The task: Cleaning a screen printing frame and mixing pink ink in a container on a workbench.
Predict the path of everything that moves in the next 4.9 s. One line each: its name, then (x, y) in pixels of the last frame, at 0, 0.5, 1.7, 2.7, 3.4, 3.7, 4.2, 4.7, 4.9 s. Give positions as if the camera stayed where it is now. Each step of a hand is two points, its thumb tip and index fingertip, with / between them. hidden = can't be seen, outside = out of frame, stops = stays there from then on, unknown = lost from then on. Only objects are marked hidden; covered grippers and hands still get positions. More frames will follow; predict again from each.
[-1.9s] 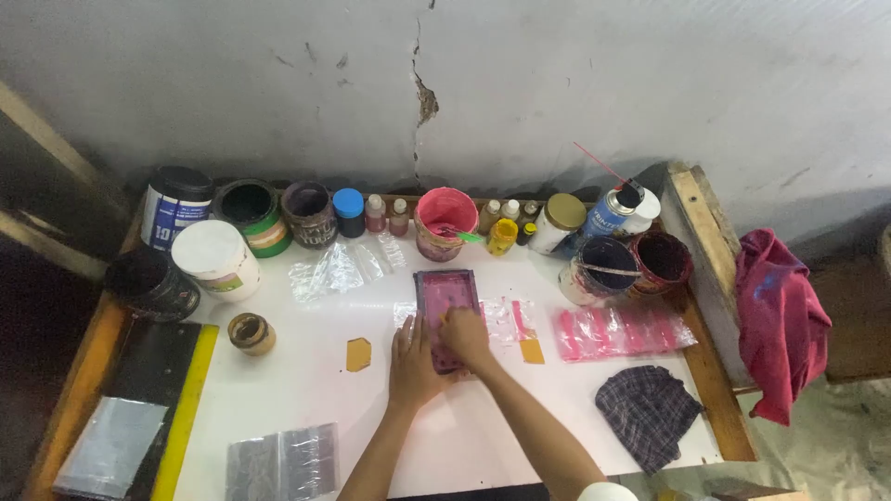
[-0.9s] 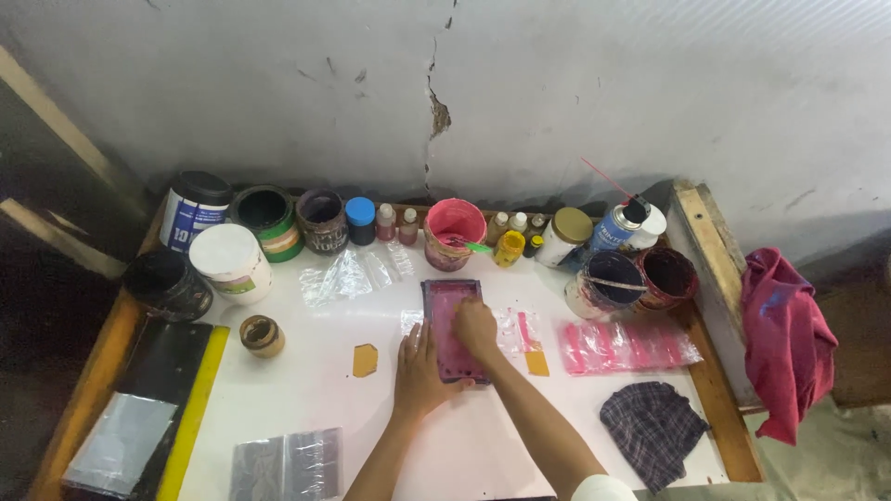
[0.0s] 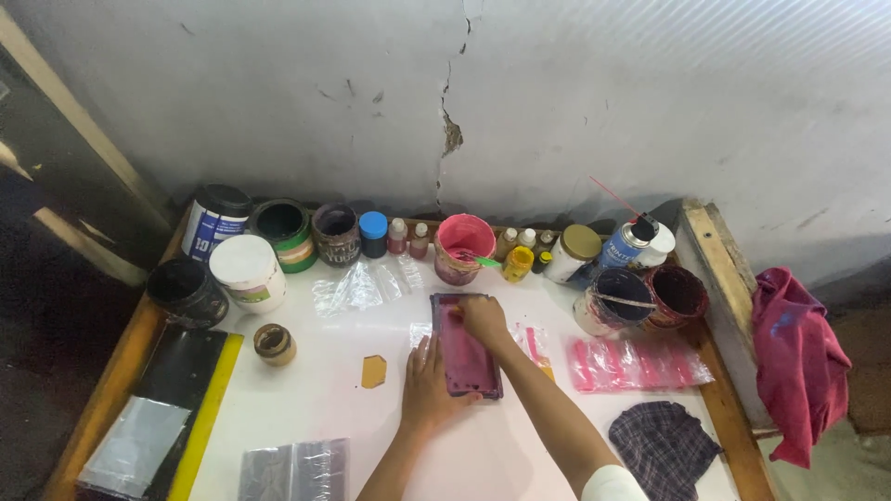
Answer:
small yellow squeegee: (458, 309) (456, 341) (462, 321) (461, 341) (454, 354) (456, 376) (460, 319) (463, 327) (463, 348)
right hand: (454, 307)/(461, 314) (458, 344)/(460, 348) (464, 322)/(463, 324) (464, 344)/(471, 355) (465, 364)/(457, 360) (462, 383)/(457, 378) (467, 319)/(461, 318) (472, 335)/(465, 327) (472, 360)/(465, 348)

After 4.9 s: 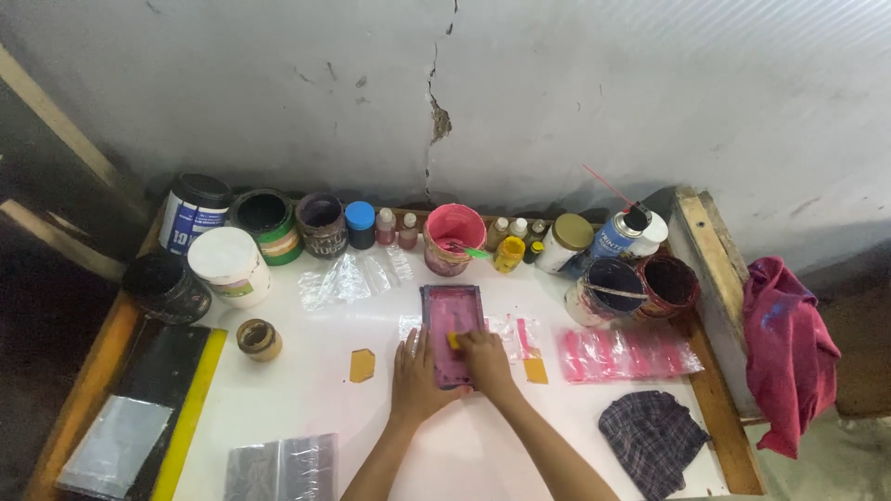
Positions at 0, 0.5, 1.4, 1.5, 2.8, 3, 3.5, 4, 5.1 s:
small yellow squeegee: (454, 340) (455, 354) (462, 313) (460, 310) (452, 321) (453, 339) (457, 374) (445, 303) (454, 328)
left hand: (473, 389)/(432, 328) (443, 359)/(432, 321) (429, 329)/(429, 305) stops
right hand: (463, 352)/(456, 339) (469, 359)/(457, 354) (459, 318)/(462, 319) (456, 308)/(466, 316) (459, 325)/(457, 325) (462, 342)/(457, 343) (465, 373)/(461, 370) (447, 303)/(442, 303) (461, 334)/(458, 329)

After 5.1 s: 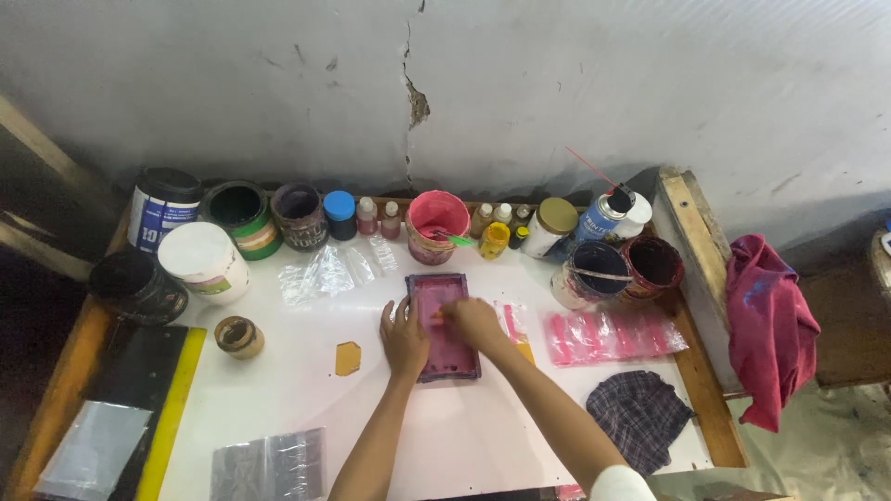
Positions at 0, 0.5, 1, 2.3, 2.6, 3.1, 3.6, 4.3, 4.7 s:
small screen printing frame with pink ink: (441, 324) (441, 325) (441, 324) (407, 317) (444, 325) stops
small yellow squeegee: (439, 316) (439, 310) (445, 356) (432, 301) (434, 297) (432, 304) (437, 353) (446, 371) (447, 368)
left hand: (417, 324)/(416, 297) (415, 323)/(417, 296) (410, 323)/(416, 293) (419, 323)/(416, 299) (417, 326)/(416, 298) (418, 326)/(416, 297) (415, 324)/(417, 298) (411, 316)/(409, 293) (428, 348)/(408, 328)
right hand: (447, 322)/(443, 317) (447, 311)/(437, 309) (466, 365)/(451, 363) (423, 307)/(434, 313) (425, 296)/(433, 305) (439, 302)/(432, 300) (451, 353)/(441, 352) (440, 391)/(444, 358) (513, 351)/(527, 331)

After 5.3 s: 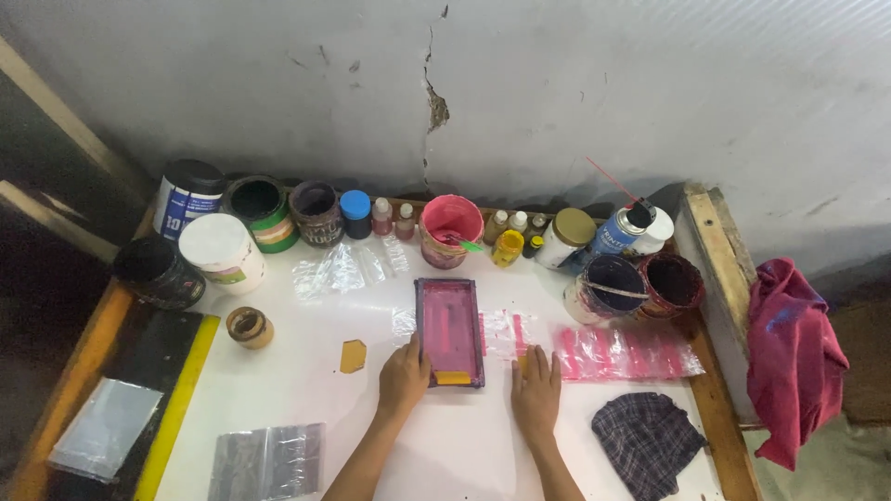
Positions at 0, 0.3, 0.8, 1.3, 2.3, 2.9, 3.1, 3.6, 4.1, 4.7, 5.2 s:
small screen printing frame with pink ink: (450, 331) (450, 331) (451, 329) (433, 328) (420, 337) (414, 335) stops
small yellow squeegee: (452, 377) (452, 377) (449, 377) (430, 377) (422, 382) (415, 380) (415, 380) (414, 379) (413, 381) (403, 380) (402, 374)
left hand: (425, 353)/(418, 332) (427, 352)/(419, 332) (424, 351)/(417, 332) (405, 354)/(397, 333) (394, 356)/(388, 336) (388, 355)/(381, 334) (388, 357)/(376, 334) (386, 355)/(379, 332) (368, 376)/(367, 346) (422, 385)/(377, 336) (426, 390)/(379, 336)
right hand: (516, 366)/(532, 346) (516, 366)/(532, 346) (516, 366)/(533, 347) (516, 366)/(536, 348) (517, 366)/(537, 347) (517, 366)/(537, 348) (518, 365)/(537, 348) (519, 367)/(537, 348) (515, 368)/(528, 346) (404, 393)/(410, 381) (411, 369)/(419, 380)

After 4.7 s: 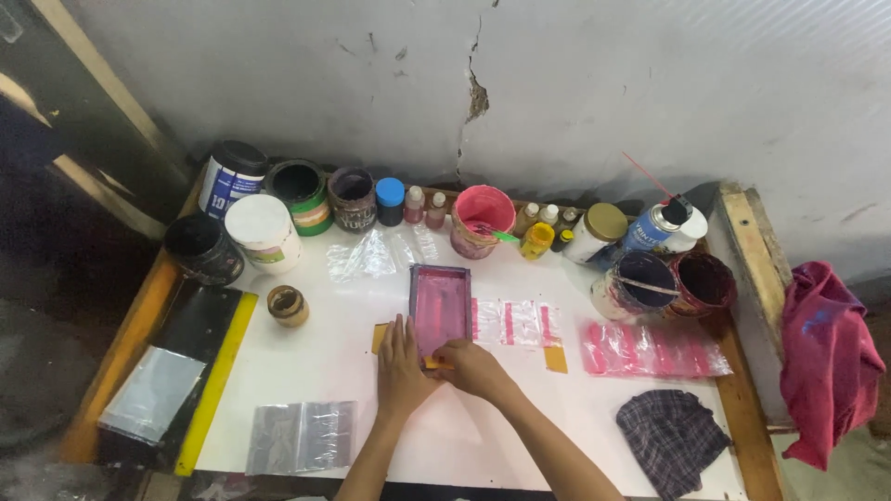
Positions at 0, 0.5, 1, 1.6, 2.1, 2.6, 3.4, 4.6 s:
small yellow squeegee: (433, 362) (431, 357) (439, 332) (436, 304) (438, 286) (438, 278) (432, 294) (437, 309)
right hand: (433, 375)/(439, 363) (441, 352)/(448, 363) (446, 336)/(447, 337) (420, 316)/(435, 315) (442, 291)/(443, 294) (443, 283)/(444, 283) (443, 302)/(438, 307) (439, 322)/(438, 321)

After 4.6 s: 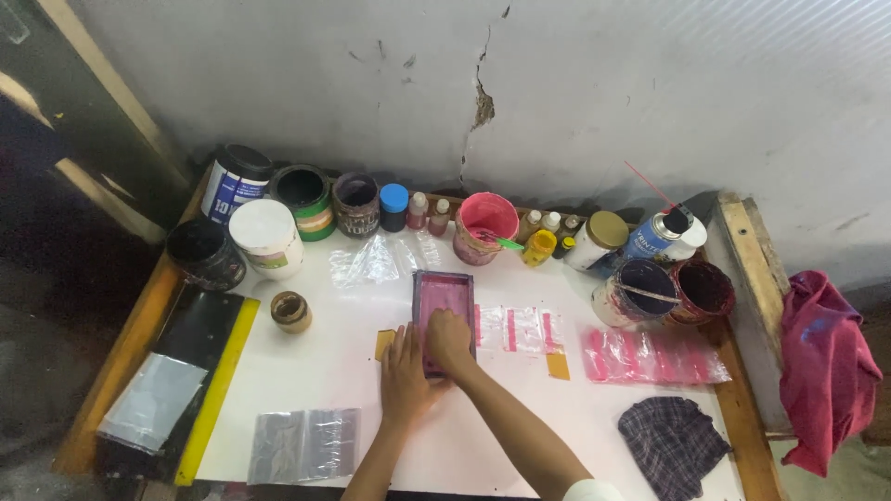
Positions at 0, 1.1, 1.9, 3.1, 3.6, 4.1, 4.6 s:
small yellow squeegee: (439, 315) (433, 286) (433, 328) (432, 347) (443, 289) (442, 348) (438, 367)
right hand: (440, 328)/(439, 327) (439, 289)/(434, 294) (432, 331)/(438, 333) (445, 358)/(436, 348) (447, 292)/(434, 286) (453, 358)/(449, 355) (447, 366)/(460, 375)

